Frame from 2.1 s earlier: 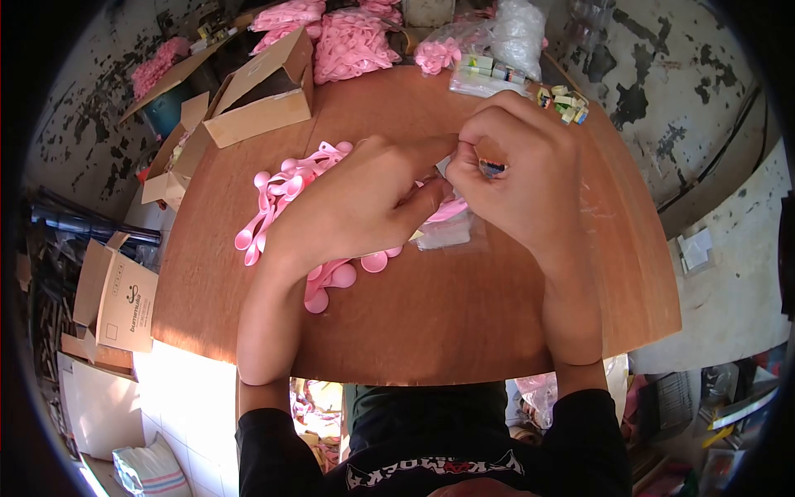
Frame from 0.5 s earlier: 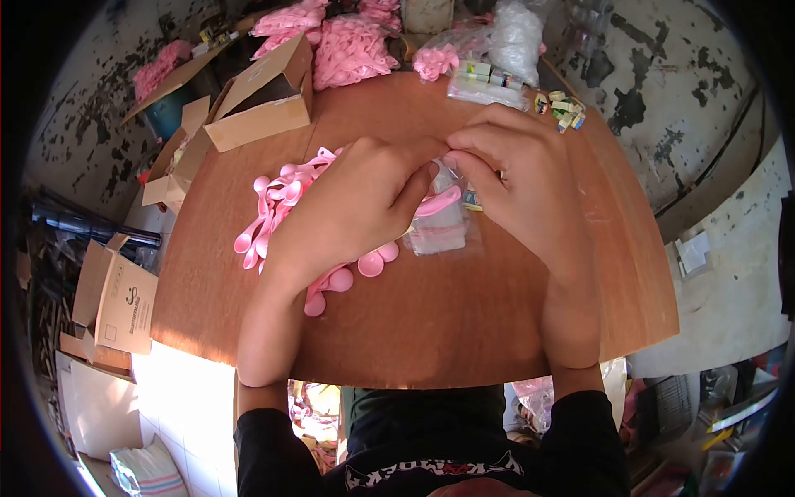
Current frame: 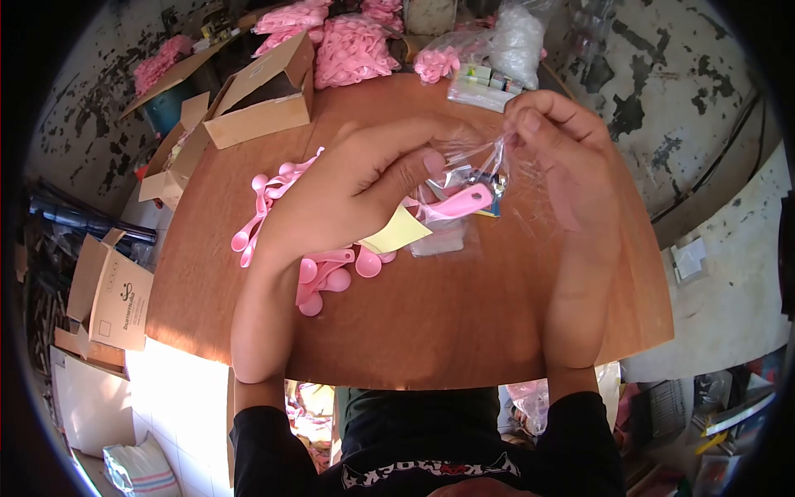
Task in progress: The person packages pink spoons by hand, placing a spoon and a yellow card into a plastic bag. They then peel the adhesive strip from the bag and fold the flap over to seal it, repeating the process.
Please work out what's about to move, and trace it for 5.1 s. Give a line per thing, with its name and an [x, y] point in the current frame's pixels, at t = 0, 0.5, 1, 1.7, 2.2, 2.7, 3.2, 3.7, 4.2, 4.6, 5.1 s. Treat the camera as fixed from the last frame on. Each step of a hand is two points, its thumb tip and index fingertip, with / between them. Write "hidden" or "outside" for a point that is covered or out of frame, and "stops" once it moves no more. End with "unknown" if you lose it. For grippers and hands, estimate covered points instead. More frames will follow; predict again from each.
clear bag packed with pink spoon and yellow card: [422, 216] [381, 172] [426, 185] [549, 135] [486, 195] [460, 178] [455, 181] [451, 191] stops
left hand: [435, 158]/[462, 139] [379, 89]/[398, 74] [434, 117]/[446, 116] [466, 154]/[447, 77] [481, 187]/[471, 97] [464, 157]/[451, 95] [438, 116]/[443, 108] [427, 119]/[439, 97] [417, 125]/[437, 119] [412, 121]/[436, 119] [407, 122]/[434, 117]
right hand: [523, 116]/[509, 121] [570, 188]/[570, 181] [481, 148]/[475, 128] [611, 112]/[610, 106] [505, 138]/[501, 136] [489, 141]/[478, 127] [493, 131]/[486, 122] [504, 131]/[491, 118] [511, 143]/[495, 133] stops

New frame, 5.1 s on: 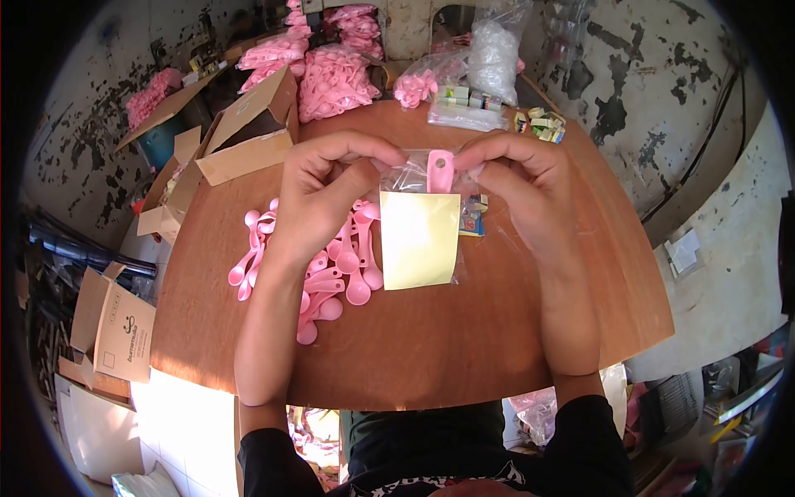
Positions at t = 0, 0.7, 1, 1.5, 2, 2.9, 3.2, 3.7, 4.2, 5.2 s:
clear bag packed with pink spoon and yellow card: [420, 222] [421, 217] [420, 210] [420, 206] [370, 255] hidden hidden hidden hidden hidden
clear plastic bag: hidden hidden hidden hidden hidden [409, 236] [409, 236] [420, 236] [422, 233] [427, 266]
pink plastic spoon: [395, 226] [395, 226] [395, 226] [395, 226] [395, 226] [395, 226] [395, 226] [403, 228] [397, 221] [371, 233]
left hand: [372, 161]/[396, 154] [403, 177]/[400, 155] [405, 195]/[401, 145] [403, 192]/[400, 140] [339, 263]/[335, 216] [363, 480]/[377, 461] [398, 437]/[409, 425] [390, 229]/[399, 221] [378, 225]/[384, 219] [424, 296]/[447, 271]
right hand: [476, 167]/[458, 162] [450, 184]/[451, 160] [450, 190]/[449, 149] [456, 186]/[451, 148] [510, 151]/[500, 125] [433, 263]/[433, 252] [438, 274]/[441, 269] [440, 273]/[443, 271] [441, 274]/[444, 272] [439, 304]/[443, 298]

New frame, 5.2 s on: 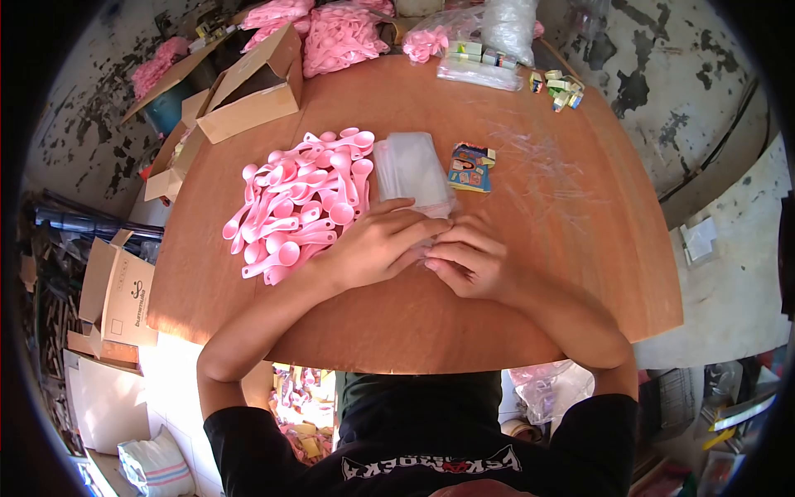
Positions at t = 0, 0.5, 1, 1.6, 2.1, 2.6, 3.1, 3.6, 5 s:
clear plastic bag: [420, 217] [409, 243] [401, 237] [398, 177] [394, 113] [397, 139] [385, 183] [390, 133] [368, 125]
yellow card with printed front: [471, 168] [469, 166] [471, 164] [447, 95] [447, 82] [391, 145] [376, 195] [377, 142] [348, 143]
left hand: [417, 251]/[442, 224] [411, 241]/[421, 229] [397, 224]/[408, 221] [386, 172]/[394, 163] [402, 118]/[404, 120] [405, 124]/[414, 117] [418, 143]/[432, 113] [401, 146]/[400, 88] [352, 135]/[360, 97]
right hand: [432, 260]/[436, 254] [477, 187]/[477, 176] [492, 171]/[492, 166] [511, 82]/[508, 72] [506, 55]/[503, 48] [442, 112]/[435, 97] [424, 191]/[412, 157] [424, 144]/[409, 138] [583, 37]/[592, 26]

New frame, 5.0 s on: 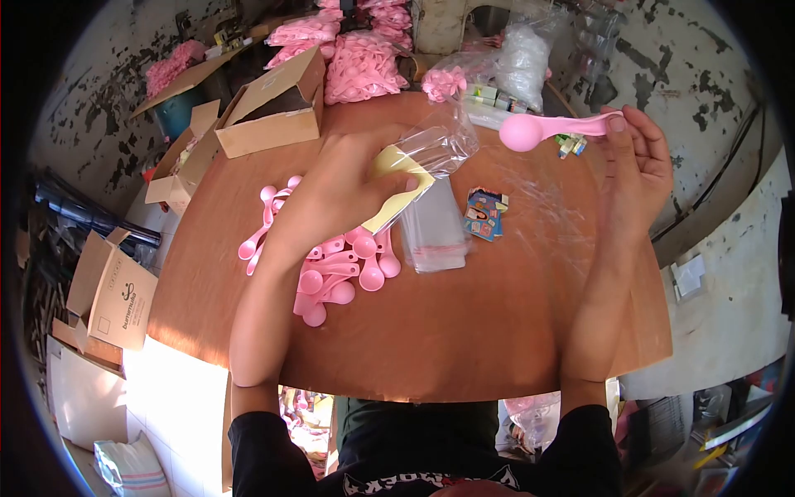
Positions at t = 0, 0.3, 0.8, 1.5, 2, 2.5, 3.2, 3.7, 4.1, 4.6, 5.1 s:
clear plastic bag: [416, 171] [428, 185] [432, 194] [433, 237] [449, 206] [435, 237] [416, 265] [438, 243] [417, 192] [437, 211] [485, 219]
yellow card with printed front: [397, 186] [410, 198] [416, 203] [426, 250] [440, 223] [420, 253] [401, 282] [420, 261] [408, 214] [429, 229] [482, 235]
pink plastic spoon: [555, 128] [530, 131] [515, 139] [510, 144] [485, 169] [459, 212] [462, 227] [462, 216] [425, 161] [457, 195] [483, 212]
left hand: [404, 180]/[413, 144] [423, 197]/[431, 161] [433, 204]/[442, 155] [449, 225]/[455, 177] [458, 186]/[471, 168] [458, 191]/[466, 177] [454, 215]/[462, 198] [456, 189]/[475, 159] [412, 116]/[425, 99] [442, 148]/[456, 147] [463, 173]/[447, 108]
right hand: [611, 117]/[618, 105] [589, 119]/[600, 106] [572, 124]/[582, 109] [564, 129]/[578, 113] [514, 153]/[523, 136] [484, 180]/[491, 164] [488, 188]/[493, 183] [541, 167]/[541, 167] [582, 185]/[577, 181] [519, 173]/[508, 164] [489, 161]/[487, 161]

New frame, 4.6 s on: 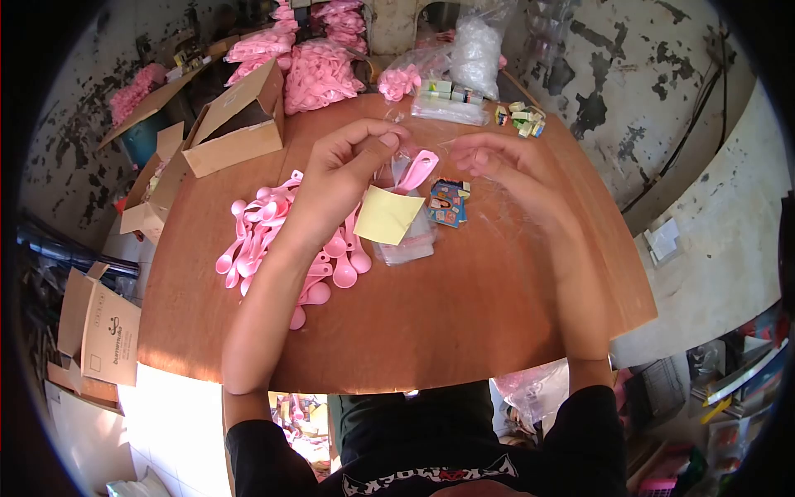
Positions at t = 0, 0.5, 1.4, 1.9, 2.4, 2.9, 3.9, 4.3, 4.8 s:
clear plastic bag: [394, 199] [440, 201] [423, 194] [423, 191] [419, 192] [413, 200] [413, 199] [332, 448] hidden
yellow card with printed front: [388, 216] [439, 216] [422, 210] [423, 207] [417, 206] [412, 213] [411, 214] [328, 456] hidden
pink plastic spoon: [410, 181] [438, 195] [426, 175] [429, 170] [424, 162] [422, 164] [427, 161] [336, 441] hidden
left hand: [391, 140]/[405, 138] [412, 159]/[394, 103] [432, 182]/[421, 137] [407, 150]/[410, 143] [393, 140]/[396, 137] [380, 145]/[392, 133] [388, 192]/[388, 125] [320, 450]/[330, 428] [365, 455]/[373, 432]
right hand: [468, 155]/[458, 148] [438, 147]/[437, 147] [441, 155]/[433, 152] [441, 155]/[433, 152] [444, 150]/[435, 141] [452, 156]/[441, 147] [450, 187]/[443, 148] [439, 260]/[430, 239] [410, 269]/[407, 243]

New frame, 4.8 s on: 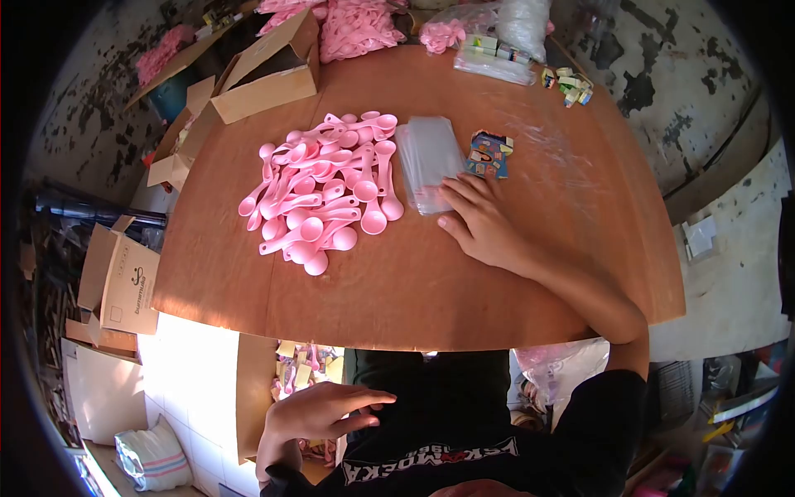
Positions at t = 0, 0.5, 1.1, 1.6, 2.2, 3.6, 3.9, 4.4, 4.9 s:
clear plastic bag: [432, 163] [432, 163] [435, 161] [436, 159] [433, 157] [448, 110] [466, 122] [508, 125] [498, 121]
yellow card with printed front: [489, 154] [489, 154] [489, 154] [489, 154] [489, 154] [466, 109] [466, 122] [508, 119] [501, 114]
left hand: [373, 418]/[385, 394] [398, 243]/[409, 226] [431, 181]/[444, 170] [420, 152]/[425, 146] [399, 110]/[404, 103] [424, 91]/[428, 89] [420, 112]/[421, 64] [340, 402]/[347, 402] [360, 398]/[361, 385]
right hand: [444, 221]/[442, 193] [449, 216]/[453, 186] [451, 224]/[447, 187] [451, 219]/[444, 189] [456, 212]/[450, 185] [500, 68]/[496, 66] [493, 89]/[490, 92] [539, 89]/[537, 88] [532, 87]/[528, 88]

